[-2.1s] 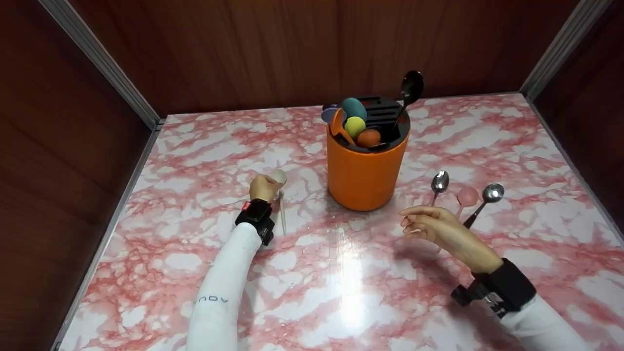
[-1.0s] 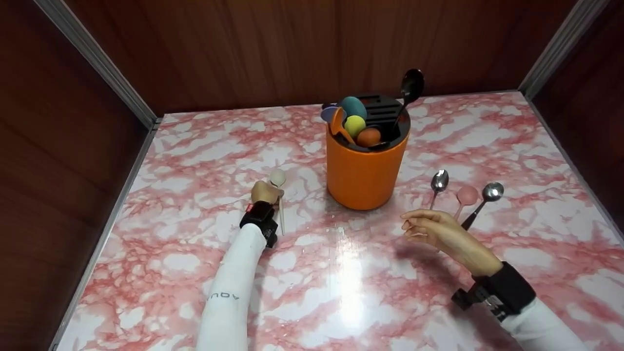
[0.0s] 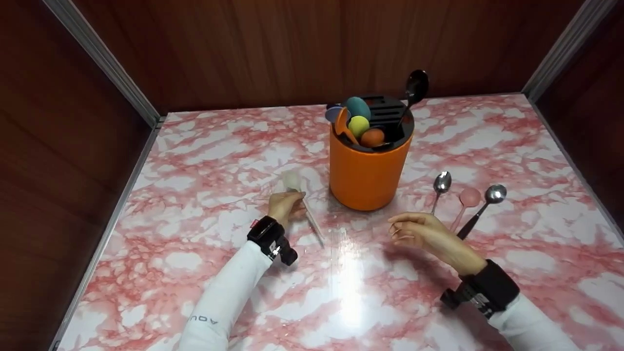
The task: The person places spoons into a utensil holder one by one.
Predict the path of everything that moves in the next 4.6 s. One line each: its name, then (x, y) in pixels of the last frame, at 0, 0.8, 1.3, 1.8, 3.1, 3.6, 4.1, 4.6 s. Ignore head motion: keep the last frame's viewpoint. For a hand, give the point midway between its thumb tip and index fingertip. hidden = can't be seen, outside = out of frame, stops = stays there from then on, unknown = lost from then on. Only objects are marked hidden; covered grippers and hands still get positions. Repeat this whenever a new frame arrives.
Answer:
cream plastic spoon: (307, 209) (336, 212) (350, 217) (354, 219) (357, 205) (358, 197) (359, 188) (360, 182)
left hand: (311, 191) (337, 199) (350, 202) (353, 204) (357, 192) (360, 185) (359, 176) (359, 169)
right hand: (398, 220) (382, 225) (376, 230) (374, 235) (381, 228) (383, 221) (385, 211) (387, 206)

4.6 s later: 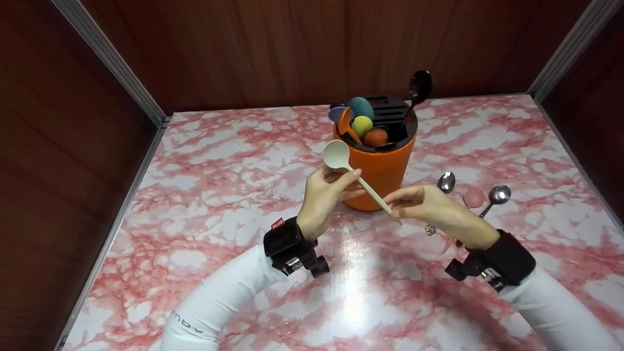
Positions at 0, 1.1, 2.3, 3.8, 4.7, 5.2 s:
cream plastic spoon: (363, 181) (345, 148) (351, 128) (361, 136) stops
left hand: (362, 168) (346, 135) (353, 114) (366, 130) (368, 137) (367, 139)
right hand: (390, 206) (394, 201) (403, 205) (410, 211) stops

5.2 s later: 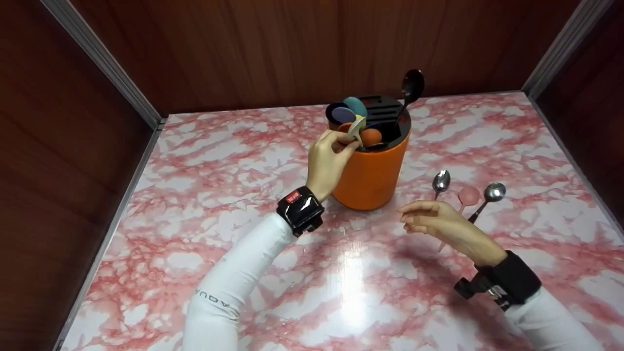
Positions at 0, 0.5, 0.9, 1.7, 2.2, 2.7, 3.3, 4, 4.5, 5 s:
ornate silver spoon: (437, 195) (437, 195) (437, 195) (437, 195) (437, 195) (437, 195) (425, 201) (425, 200) (427, 201) (432, 202)
left hand: (360, 139) (353, 150) (351, 171) (352, 193) (355, 201) (354, 206) (356, 210) (358, 213) stops
right hand: (407, 212) (410, 211) (420, 203) (436, 174) (438, 174) (436, 181) (439, 189) (436, 193) stops

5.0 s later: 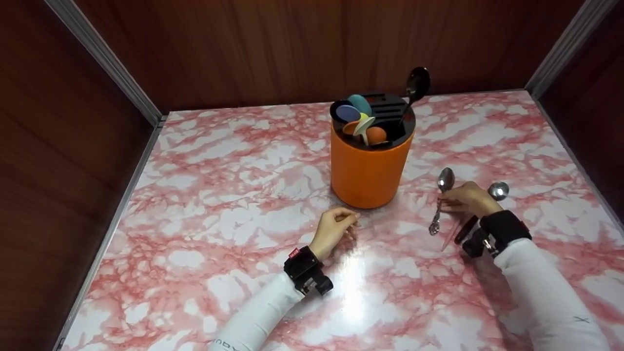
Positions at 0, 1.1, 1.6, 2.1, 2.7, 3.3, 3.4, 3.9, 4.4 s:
ornate silver spoon: (441, 202) (422, 198) (413, 201) (414, 199) (420, 189) (426, 165) (427, 162) (432, 133) (442, 97)
left hand: (364, 213) (383, 216) (401, 224) (405, 224) (410, 215) (414, 194) (413, 190) (408, 170) (397, 170)
right hand: (440, 194) (427, 191) (418, 194) (418, 191) (425, 179) (434, 154) (434, 151) (437, 126) (446, 92)

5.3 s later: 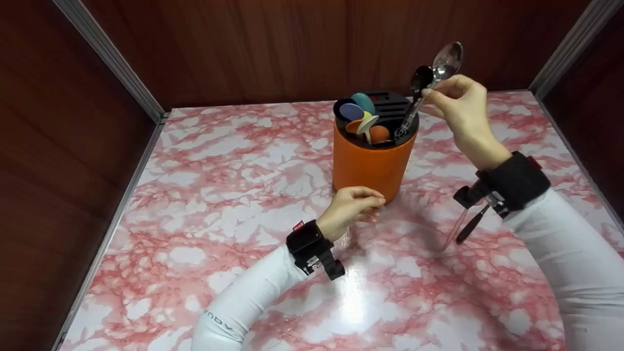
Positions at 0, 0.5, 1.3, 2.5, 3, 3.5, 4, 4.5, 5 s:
ornate silver spoon: (426, 94) (418, 102) (412, 118) stops
left hand: (390, 197) (387, 203) (387, 209) (384, 212) (380, 213) (377, 219) (377, 221) stops
right hand: (432, 90) (422, 101) (417, 108) (451, 123) (463, 138) (471, 160) (486, 178) (488, 185) (480, 191)

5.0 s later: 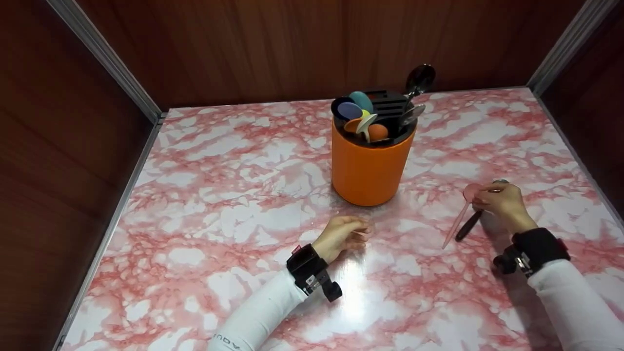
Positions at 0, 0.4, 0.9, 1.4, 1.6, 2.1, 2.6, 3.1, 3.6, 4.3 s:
pink plastic spoon: (461, 214) (461, 214) (460, 214) (456, 212) (453, 210) (449, 203) (440, 200) (431, 200) (424, 199) (428, 192)
left hand: (373, 222) (372, 222) (372, 223) (373, 224) (377, 223) (382, 223) (404, 217) (416, 216) (424, 215) (427, 210)
right hand: (479, 189) (472, 194) (464, 199) (462, 194) (459, 190) (459, 181) (455, 176) (446, 173) (437, 176) (442, 170)

